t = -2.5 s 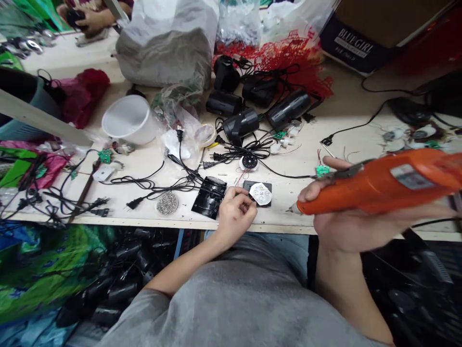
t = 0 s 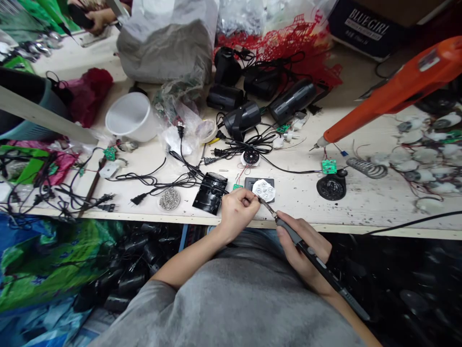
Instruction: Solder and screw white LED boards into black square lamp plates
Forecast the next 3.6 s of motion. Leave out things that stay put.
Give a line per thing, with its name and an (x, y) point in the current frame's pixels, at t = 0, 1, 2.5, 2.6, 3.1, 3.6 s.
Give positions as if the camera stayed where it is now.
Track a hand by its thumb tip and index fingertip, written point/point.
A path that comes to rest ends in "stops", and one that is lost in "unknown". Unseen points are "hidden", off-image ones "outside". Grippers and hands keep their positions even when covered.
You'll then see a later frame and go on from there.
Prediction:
grey and black soldering iron: (307, 252) (332, 252) (428, 249) (424, 249) (397, 242) (377, 261)
left hand: (255, 199)/(256, 203) (254, 199)/(255, 204) (264, 207)/(257, 198) (262, 202)/(253, 198) stops
right hand: (280, 225)/(277, 212) (291, 223)/(294, 205) (362, 206)/(362, 207) (361, 207)/(361, 208) (354, 209)/(356, 211) (327, 229)/(337, 223)

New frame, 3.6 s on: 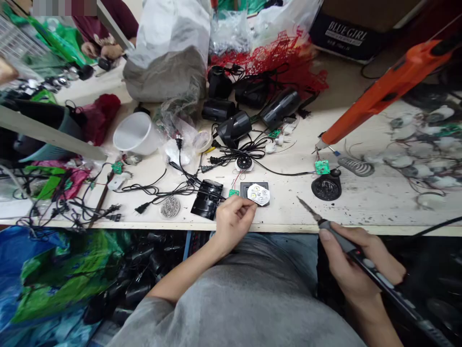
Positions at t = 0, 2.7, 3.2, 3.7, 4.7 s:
grey and black soldering iron: (357, 256) hidden (322, 259) (317, 253) (319, 252)

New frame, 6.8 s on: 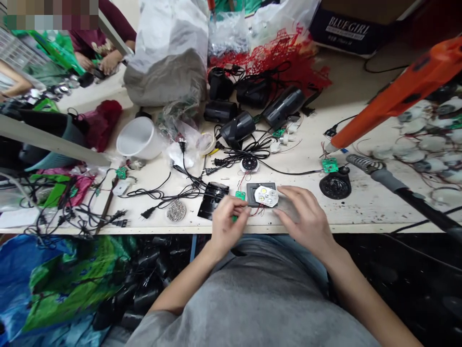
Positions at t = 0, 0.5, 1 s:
white LED board module with wires: (266, 197) (274, 195) (293, 196)
left hand: (247, 205)/(246, 205) (241, 209)/(242, 206) (221, 196)/(229, 184)
right hand: (278, 206)/(277, 190) (272, 204)/(279, 187) (285, 207)/(299, 187)

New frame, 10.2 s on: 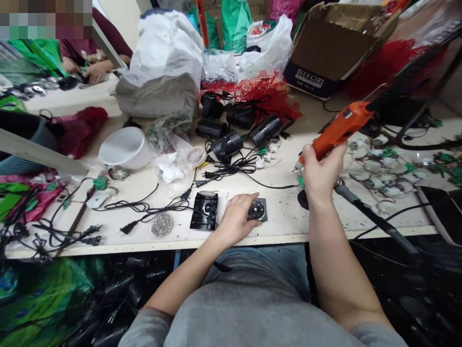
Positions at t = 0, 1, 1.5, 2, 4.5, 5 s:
orange electric screwdriver: hidden (333, 195) (327, 197) (318, 194) hidden hidden
round black lens disc: (256, 209) (254, 211) (254, 210) (254, 210) (153, 213) (168, 190)
left hand: (259, 222)/(261, 195) (262, 218)/(254, 203) (262, 218)/(255, 204) (261, 219)/(256, 203) (165, 213)/(152, 204) (175, 194)/(165, 184)

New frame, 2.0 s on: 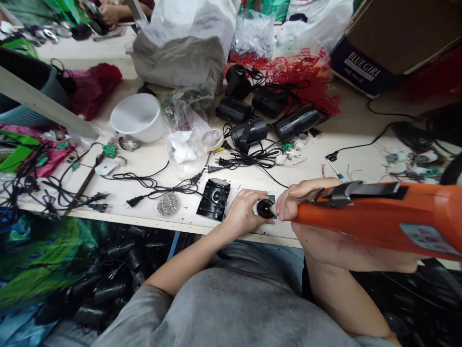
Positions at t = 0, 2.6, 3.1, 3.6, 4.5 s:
orange electric screwdriver: (383, 216) hidden hidden (368, 211) (393, 188)
round black lens disc: (266, 207) (161, 191) (178, 171) (187, 169) (190, 168)
left hand: (270, 218)/(269, 200) (172, 194)/(161, 182) (185, 175)/(175, 163) (200, 172)/(189, 155) (289, 197)/(288, 195)

